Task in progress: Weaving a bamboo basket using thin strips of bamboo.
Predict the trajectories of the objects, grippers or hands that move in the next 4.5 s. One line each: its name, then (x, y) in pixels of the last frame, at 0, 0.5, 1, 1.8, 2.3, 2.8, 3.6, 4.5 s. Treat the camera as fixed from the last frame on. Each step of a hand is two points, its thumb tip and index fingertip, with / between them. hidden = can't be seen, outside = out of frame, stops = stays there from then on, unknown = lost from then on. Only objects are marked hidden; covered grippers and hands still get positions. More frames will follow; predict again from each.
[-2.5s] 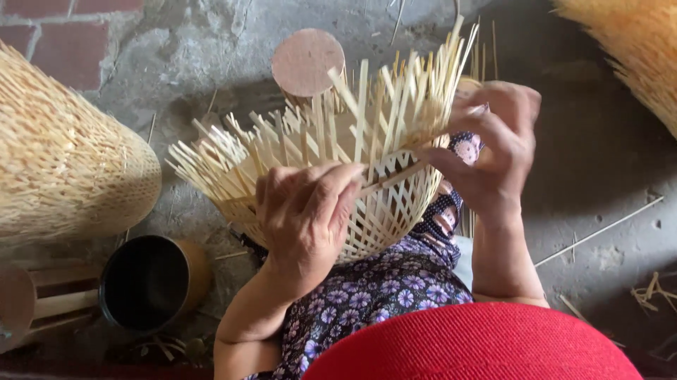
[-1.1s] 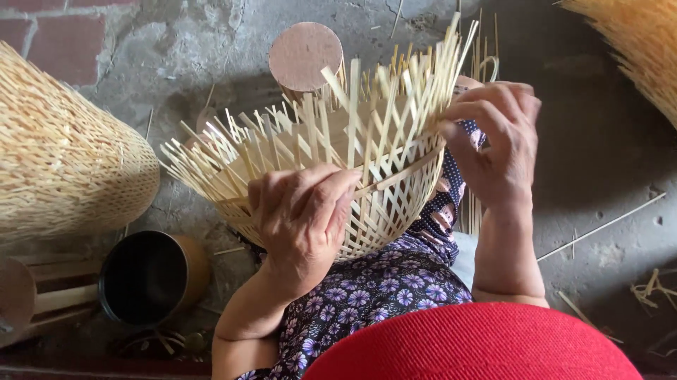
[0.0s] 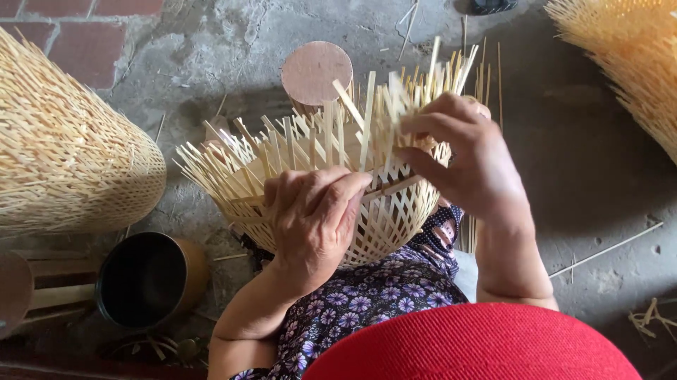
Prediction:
partly woven bamboo basket: (341, 174) (335, 177) (330, 182) (325, 186) (321, 180) (316, 181) (317, 189) (324, 189)
long thin bamboo weaving strip: hidden hidden (409, 178) (402, 183) (431, 146) (430, 142) hidden (455, 129)
left hand: (366, 186)/(361, 172) (363, 184)/(360, 175) (366, 188)/(360, 178) (365, 191)/(362, 177) (362, 184)/(353, 169) (361, 185)/(351, 167) (339, 191)/(308, 163) (342, 185)/(323, 185)
right hand: (402, 153)/(408, 139) (383, 155)/(389, 140) (394, 168)/(396, 152) (376, 179)/(377, 161) (409, 211)/(414, 150) (412, 208)/(414, 140) (369, 156)/(368, 137) (351, 175)/(349, 160)

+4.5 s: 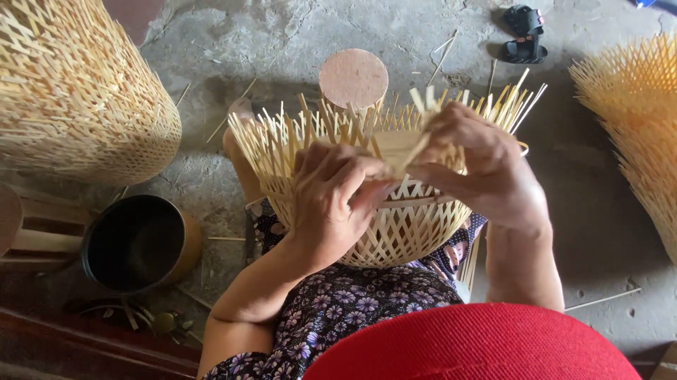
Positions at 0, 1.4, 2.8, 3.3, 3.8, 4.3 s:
partly woven bamboo basket: (376, 179) (370, 185) (364, 189) stops
long thin bamboo weaving strip: (520, 148) (506, 159) (488, 170) (489, 167) (497, 165) (492, 169)
left hand: (392, 180)/(376, 174) (362, 183)/(345, 165) (353, 191)/(338, 158) (355, 189)/(333, 157) (356, 192)/(341, 189) (344, 193)/(329, 186)
right hand: (405, 172)/(410, 156) (368, 172)/(378, 161) (364, 172)/(377, 165) (364, 184)/(371, 168) (363, 168)/(376, 159) (347, 168)/(359, 159)

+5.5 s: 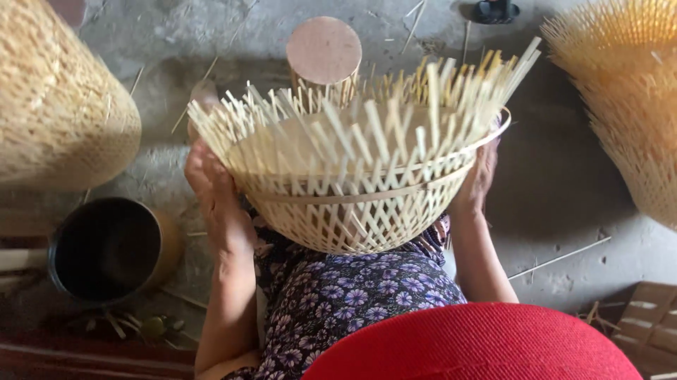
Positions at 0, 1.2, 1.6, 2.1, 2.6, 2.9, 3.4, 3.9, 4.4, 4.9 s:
partly woven bamboo basket: (354, 164) (363, 159) (363, 159) (355, 163) (356, 165) (363, 159) (360, 153) (370, 156) (368, 156) (362, 156)
long thin bamboo weaving strip: (476, 145) (471, 142) (491, 174) (539, 224) (523, 137) (433, 164) (474, 145) (546, 182) (466, 147) (460, 146)
left hand: (218, 167)/(205, 136) (377, 191)/(375, 175) (383, 182)/(381, 171) (377, 187)/(374, 178) (382, 185)/(376, 175) (379, 185)/(378, 172) (382, 188)/(381, 172) (386, 186)/(391, 171) (382, 188)/(399, 166) (387, 193)/(397, 164)
right hand: (497, 135)/(491, 116) (513, 138)/(513, 106) (417, 165)/(439, 141) (382, 166)/(409, 144) (446, 212)/(453, 204) (449, 154)/(468, 134) (466, 156)/(486, 156) (433, 157)/(455, 133) (474, 160)/(490, 143) (440, 143)/(468, 144)

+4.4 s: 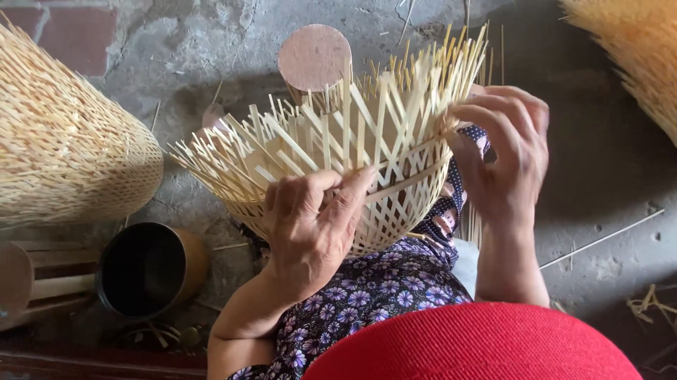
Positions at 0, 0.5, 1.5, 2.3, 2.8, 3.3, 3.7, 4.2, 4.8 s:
partly woven bamboo basket: (336, 164) (338, 163) (333, 175) (329, 179) (330, 179) (327, 182) (329, 185) (374, 178) (372, 156)
long thin bamboo weaving strip: (434, 140) (435, 138) hidden (404, 159) (466, 120) (484, 132) (462, 149) (439, 169) (439, 146)
left hand: (361, 191)/(367, 169) (365, 195)/(363, 168) (362, 194)/(363, 174) (365, 196)/(354, 182) (362, 199)/(353, 184) (359, 212)/(353, 196) (361, 210)/(352, 201) (328, 231)/(281, 204) (213, 200)/(217, 171)
right hand: (442, 152)/(457, 133) (421, 136)/(450, 133) (383, 161)/(388, 141) (372, 163)/(383, 139) (352, 168)/(362, 143) (345, 174)/(348, 145) (339, 193)/(337, 149) (465, 164)/(476, 159) (505, 112)/(511, 106)

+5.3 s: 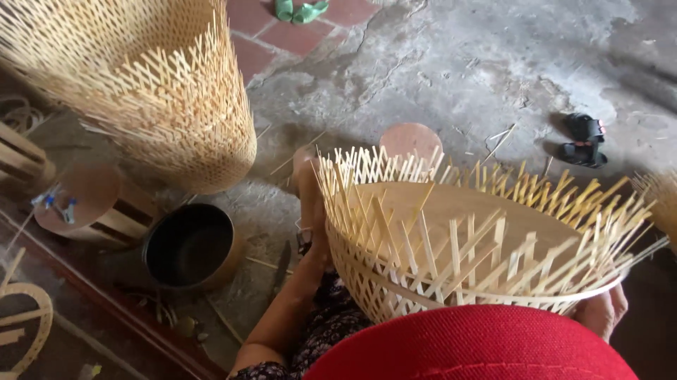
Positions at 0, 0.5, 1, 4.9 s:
partly woven bamboo basket: (471, 245) (435, 241) (434, 240) (417, 228)
long thin bamboo weaving strip: (540, 299) (512, 256) (525, 259) (504, 247)
left hand: (340, 212)/(324, 191) (308, 202)/(302, 192) (328, 247)/(311, 210) unknown
right hand: (604, 256)/(602, 257) (500, 281)/(533, 240) (541, 287)/(570, 229) (532, 255)/(541, 195)

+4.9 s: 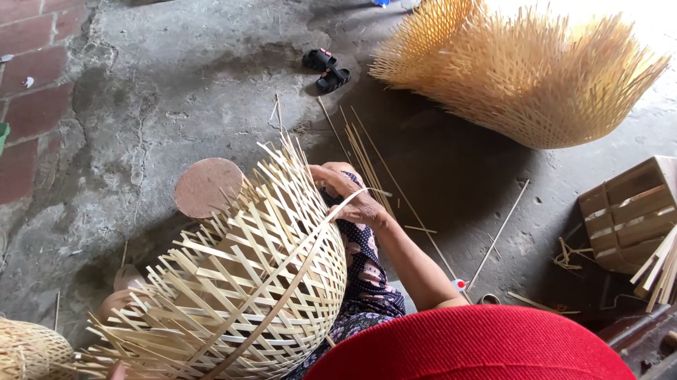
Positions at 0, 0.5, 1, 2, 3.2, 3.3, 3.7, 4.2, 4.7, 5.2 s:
long thin bamboo weaving strip: (317, 230) (335, 230) (337, 228) (337, 223) (335, 224) (333, 224) (331, 228) (335, 228) stops
right hand: (333, 222)/(307, 169) (342, 222)/(331, 177) (344, 232)/(334, 177) (339, 234)/(329, 174) (338, 242)/(322, 179) (333, 243)/(319, 182) (334, 247)/(317, 180) (334, 242)/(321, 180) (344, 243)/(326, 177) (345, 241)/(329, 173)

